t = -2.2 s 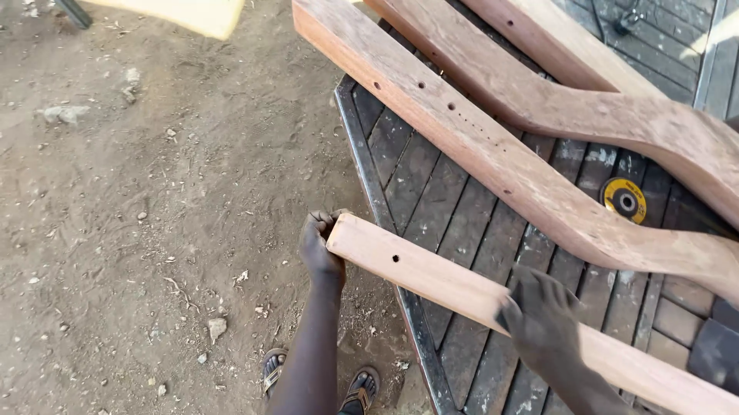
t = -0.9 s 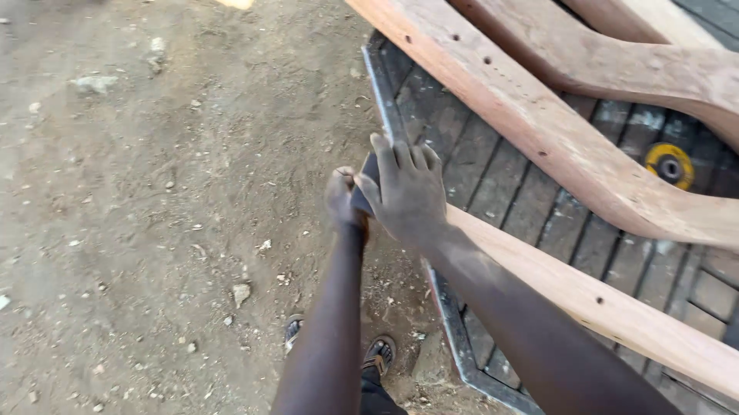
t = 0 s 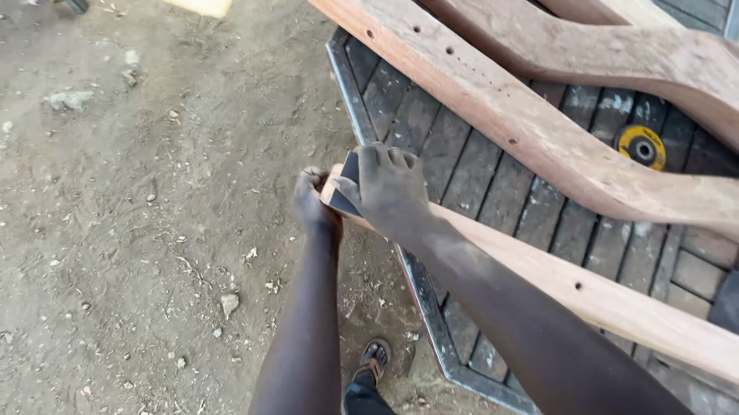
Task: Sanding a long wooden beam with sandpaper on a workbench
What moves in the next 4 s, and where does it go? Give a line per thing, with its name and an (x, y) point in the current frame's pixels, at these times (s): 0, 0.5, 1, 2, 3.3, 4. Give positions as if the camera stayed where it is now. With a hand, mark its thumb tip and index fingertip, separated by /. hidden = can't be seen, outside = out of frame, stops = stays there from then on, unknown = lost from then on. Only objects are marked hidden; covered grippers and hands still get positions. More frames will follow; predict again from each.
long straight wooden beam: (658, 326) (674, 329) (720, 347) (717, 338) (707, 340) (722, 350)
dark gray sandpaper piece: (356, 187) (500, 248) (567, 264) (559, 269) (422, 212) (677, 324)
left hand: (316, 179)/(321, 177) (316, 184)/(320, 181) (313, 177)/(320, 173) (338, 164)/(339, 178) (331, 162)/(329, 174) (346, 151)/(342, 155)
right hand: (336, 183)/(361, 152) (463, 230)/(487, 215) (536, 254)/(557, 260) (534, 263)/(556, 256) (401, 202)/(420, 186) (637, 328)/(652, 311)

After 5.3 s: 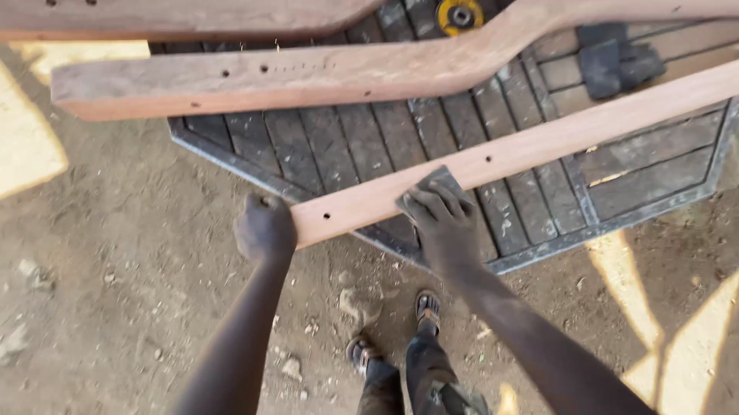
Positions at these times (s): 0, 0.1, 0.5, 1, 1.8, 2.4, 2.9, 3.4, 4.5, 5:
dark gray sandpaper piece: (432, 196) (491, 170) (435, 194) (487, 173) (456, 189) (452, 192) (435, 191) (372, 222) (552, 154) (555, 154)
left hand: (266, 201)/(269, 209) (266, 200)/(269, 207) (264, 200)/(268, 207) (264, 201)/(265, 208) (264, 200)/(266, 207) (266, 199)/(269, 206) (267, 199)/(269, 204) (267, 222)/(271, 229) (269, 222)/(281, 229) (273, 211)/(268, 224)
right hand: (410, 214)/(405, 203) (476, 177)/(476, 172) (415, 219)/(409, 207) (472, 188)/(470, 178) (434, 204)/(434, 193) (433, 217)/(426, 195) (433, 217)/(415, 200) (380, 238)/(373, 223) (523, 162)/(531, 144) (519, 167)/(532, 142)

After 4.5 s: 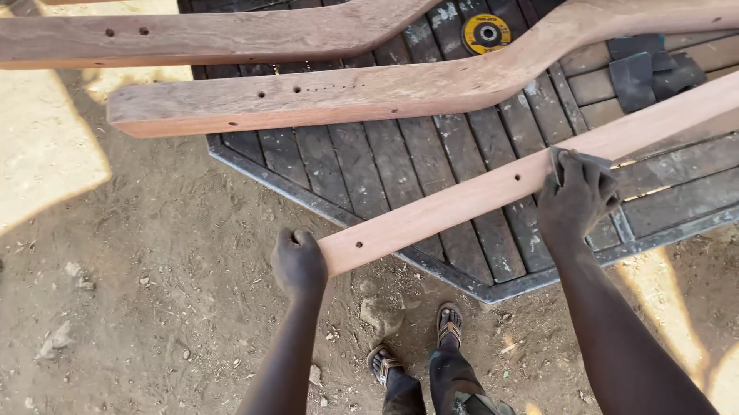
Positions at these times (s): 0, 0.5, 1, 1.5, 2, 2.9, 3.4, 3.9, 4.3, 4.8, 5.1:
dark gray sandpaper piece: (581, 171) (584, 170) (661, 125) (540, 179) (576, 164) (703, 123) (702, 123) (687, 134) (680, 124) (647, 146) (672, 135)
left hand: (297, 235)/(309, 242) (302, 225)/(297, 237) (490, 164)/(457, 184) (502, 163)/(467, 186) (499, 160)/(469, 184) (486, 161)/(463, 185) stops
right hand: (550, 178)/(559, 160) (546, 183)/(560, 158) (637, 150)/(634, 130) (545, 195)/(543, 171) (545, 196)/(549, 169) (676, 143)/(674, 127) (681, 147)/(676, 129) (666, 153)/(664, 136) (664, 151)/(655, 130) (625, 165)/(614, 149) (658, 164)/(645, 146)

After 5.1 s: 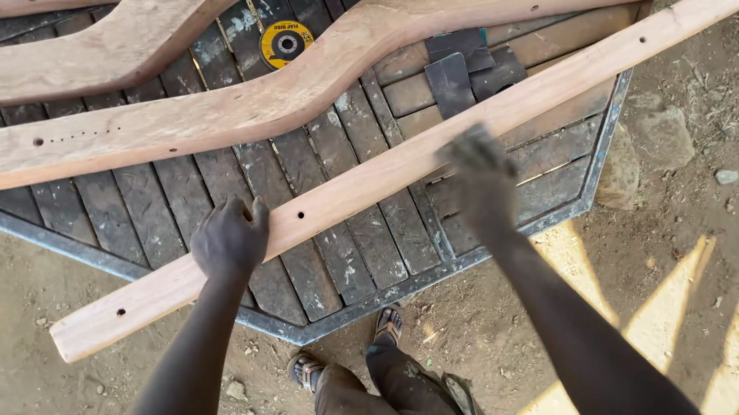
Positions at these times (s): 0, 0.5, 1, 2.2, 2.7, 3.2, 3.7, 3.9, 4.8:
dark gray sandpaper piece: (468, 148) (504, 134) (496, 126) (394, 174) (395, 169) (394, 168) (451, 149) (563, 85) (681, 7)
left hand: (260, 203)/(246, 226) (261, 202)/(247, 225) (259, 202)/(248, 226) (250, 204)/(244, 226) (253, 200)/(253, 221) (252, 205)/(254, 217) (369, 139)/(361, 160) (419, 113)/(406, 144) (413, 121)/(409, 138)
right hand: (459, 180)/(446, 160) (488, 156)/(484, 137) (479, 154)/(472, 133) (376, 214)/(370, 170) (366, 199)/(372, 161) (367, 196)/(370, 161) (438, 167)/(426, 147) (567, 101)/(557, 84) (653, 20)/(652, 7)

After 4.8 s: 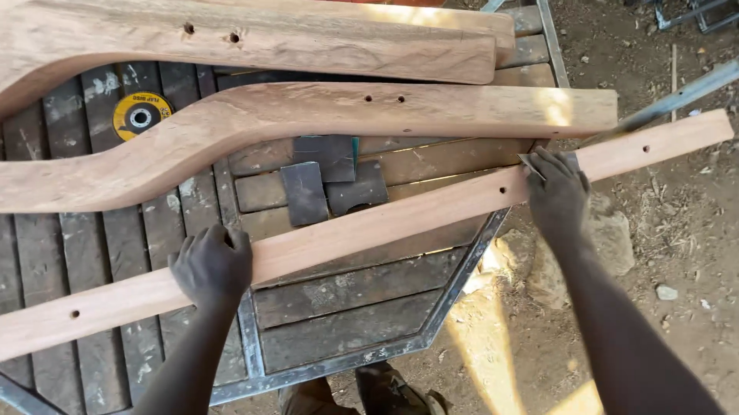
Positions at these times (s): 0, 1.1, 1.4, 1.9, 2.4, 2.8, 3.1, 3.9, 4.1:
dark gray sandpaper piece: (552, 166) (518, 201) (426, 235) (498, 212) (536, 203) (540, 202) (380, 246) (416, 219) (498, 203)
right hand: (524, 171)/(530, 156) (505, 220)/(491, 211) (400, 250)/(397, 223) (475, 216)/(482, 195) (516, 210)/(519, 188) (519, 217)/(523, 191) (353, 281)/(347, 248) (395, 242)/(386, 227) (474, 214)/(481, 192)

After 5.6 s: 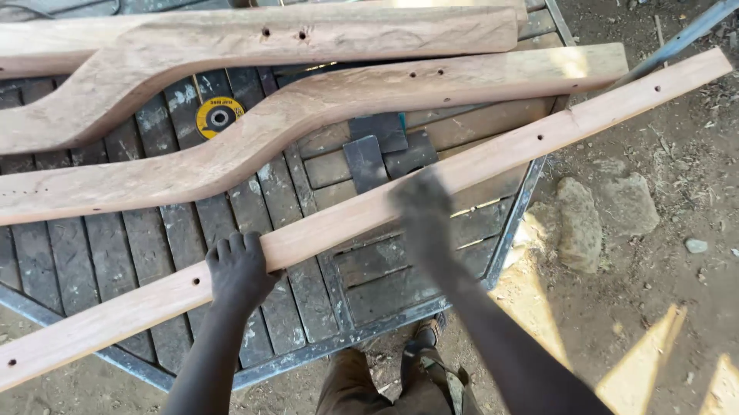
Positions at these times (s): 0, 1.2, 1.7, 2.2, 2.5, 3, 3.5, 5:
long straight wooden beam: (343, 221) (336, 224) (175, 310) (169, 321) (207, 311) (232, 312) (247, 305) (277, 299)
dark gray sandpaper piece: (418, 193) (545, 145) (411, 245) (347, 274) (456, 248) (460, 228) (517, 208) (618, 188)
left hand: (273, 274)/(253, 239) (432, 203)/(423, 169) (312, 290)/(306, 253) (280, 277)/(261, 279) (365, 232)/(343, 251) (414, 222)/(402, 225) (410, 217)/(402, 230) (415, 218)/(403, 233)
right hand: (397, 213)/(392, 194) (521, 156)/(525, 137) (385, 266)/(393, 242) (318, 305)/(317, 275) (428, 269)/(430, 249) (430, 247)/(428, 227) (492, 221)/(488, 202) (598, 192)/(595, 179)

